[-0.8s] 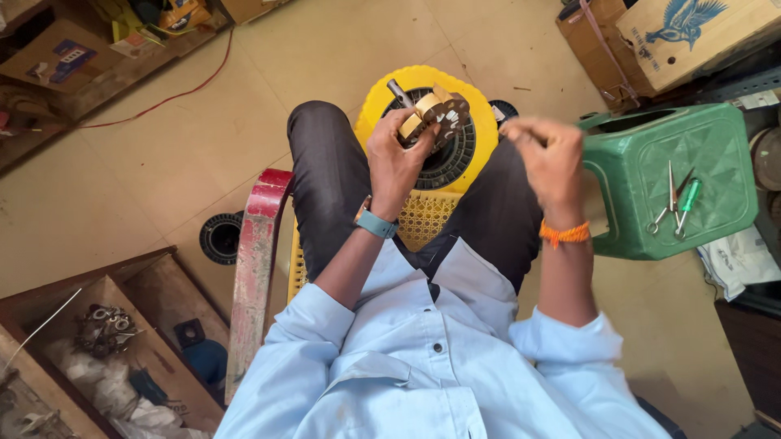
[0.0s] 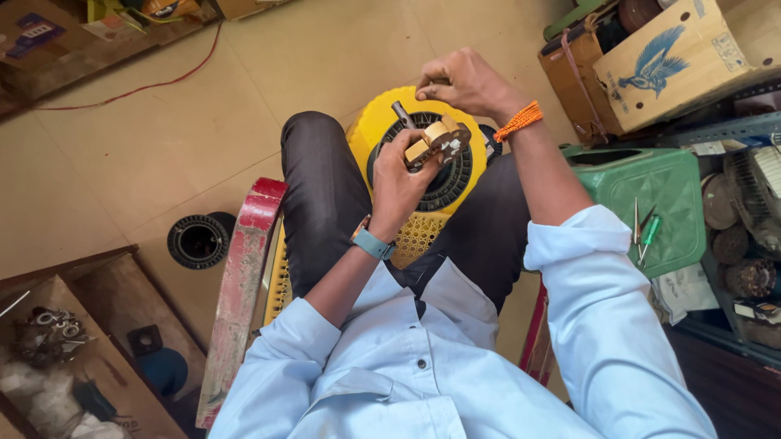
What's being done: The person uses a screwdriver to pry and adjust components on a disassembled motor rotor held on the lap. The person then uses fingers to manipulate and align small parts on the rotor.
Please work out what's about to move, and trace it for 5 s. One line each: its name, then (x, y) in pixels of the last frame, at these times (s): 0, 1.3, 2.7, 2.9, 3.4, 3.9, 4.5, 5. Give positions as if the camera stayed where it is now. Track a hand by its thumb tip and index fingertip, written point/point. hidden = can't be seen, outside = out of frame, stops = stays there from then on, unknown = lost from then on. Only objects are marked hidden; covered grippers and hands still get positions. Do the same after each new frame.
left hand: (440, 158)/(426, 137) (411, 134)/(414, 118) (421, 135)/(415, 117) (415, 128)/(406, 117) (418, 136)/(413, 122) (419, 148)/(414, 117) (438, 155)/(423, 144) (445, 156)/(430, 143)
right hand: (422, 94)/(421, 88) (456, 222)/(455, 226) (412, 94)/(412, 88) (420, 72)/(426, 66) (478, 169)/(484, 175) (463, 210)/(458, 211) (493, 117)/(494, 111) (436, 88)/(438, 79)

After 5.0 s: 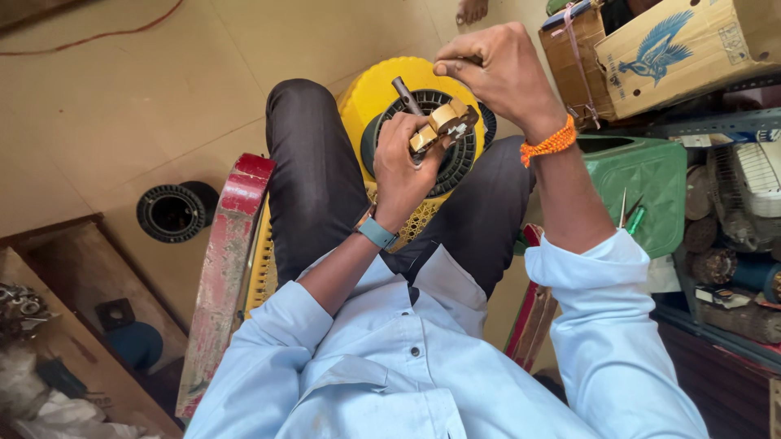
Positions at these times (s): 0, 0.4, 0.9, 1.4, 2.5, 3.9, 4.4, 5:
left hand: (445, 141)/(431, 126) (418, 109)/(410, 97) (423, 115)/(406, 79) (418, 124)/(423, 94) (451, 139)/(435, 116) (412, 109)/(418, 99) (445, 134)/(426, 117) (448, 140)/(437, 118)
right hand: (440, 65)/(443, 56) (419, 68)/(418, 60) (482, 145)/(487, 141) (458, 187)/(453, 188) (431, 52)/(433, 44) (458, 177)/(456, 173) (520, 149)/(519, 143) (451, 69)/(452, 59)

